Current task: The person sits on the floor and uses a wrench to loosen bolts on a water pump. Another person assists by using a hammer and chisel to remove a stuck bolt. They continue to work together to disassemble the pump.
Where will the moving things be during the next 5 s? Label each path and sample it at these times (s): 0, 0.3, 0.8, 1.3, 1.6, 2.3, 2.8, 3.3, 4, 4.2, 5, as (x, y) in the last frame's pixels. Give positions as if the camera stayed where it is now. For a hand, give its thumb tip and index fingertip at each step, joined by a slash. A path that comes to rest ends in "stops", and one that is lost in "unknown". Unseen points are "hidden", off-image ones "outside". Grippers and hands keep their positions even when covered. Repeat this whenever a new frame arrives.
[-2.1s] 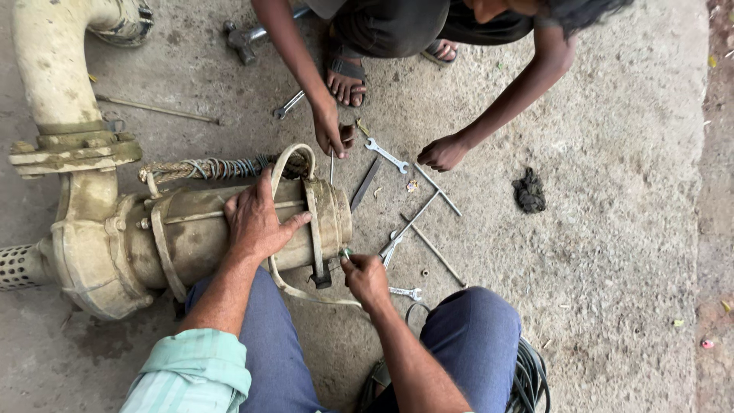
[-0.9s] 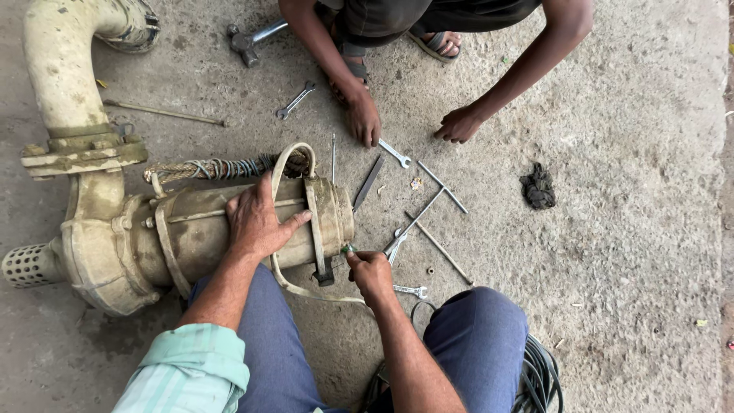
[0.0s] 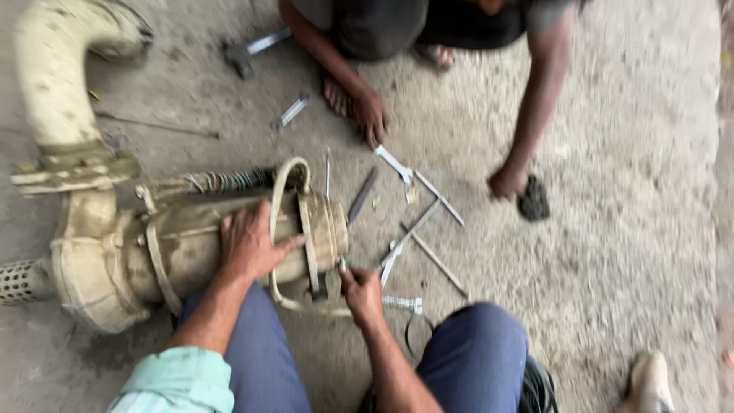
left hand: (307, 240)/(272, 201) (308, 241)/(276, 205) (313, 239)/(275, 199) (326, 230)/(284, 194) (324, 225)/(275, 182) (324, 222)/(287, 199) (323, 219)/(288, 198) (322, 221)/(288, 200) (322, 220)/(289, 200) (321, 219)/(286, 198) (318, 223)/(283, 198)
right hand: (338, 266)/(339, 279) (339, 264)/(341, 281) (340, 274)/(345, 288) (333, 286)/(343, 280) (329, 263)/(332, 248) (336, 268)/(340, 266) (334, 270)/(325, 268) (337, 266)/(335, 264) (342, 264)/(345, 270) (337, 262)/(338, 259) (360, 248)/(375, 265)

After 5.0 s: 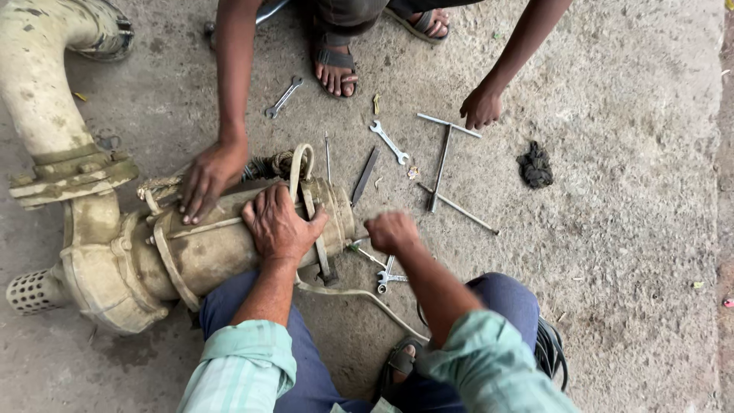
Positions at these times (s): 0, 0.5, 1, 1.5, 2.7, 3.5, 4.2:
small steel spanner: (364, 239) (372, 234) (380, 229) (367, 232) stops
right hand: (365, 229)/(381, 245) (382, 276)/(387, 276) (361, 226)/(358, 238) (345, 231)/(345, 243) stops

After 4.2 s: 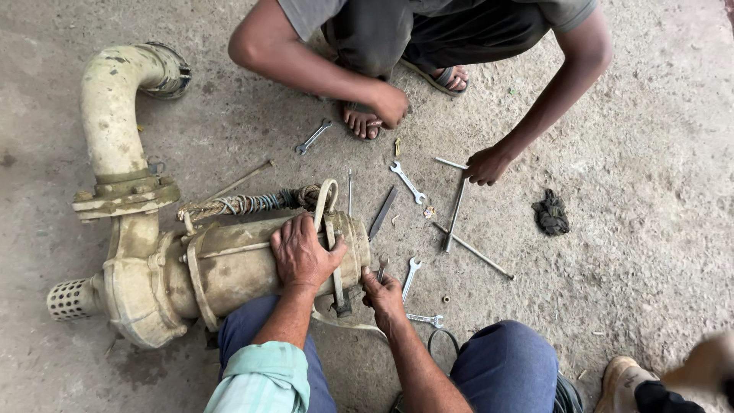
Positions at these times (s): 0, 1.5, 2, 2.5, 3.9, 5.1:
left hand: (341, 238)/(311, 218) (338, 239)/(309, 219) (339, 238)/(310, 221) (338, 239)/(308, 218) (322, 244)/(292, 243) (316, 215)/(298, 216)
right hand: (362, 267)/(359, 276) (360, 270)/(361, 277) (365, 269)/(362, 274) (365, 271)/(362, 277) (368, 250)/(369, 240) (397, 275)/(390, 254)

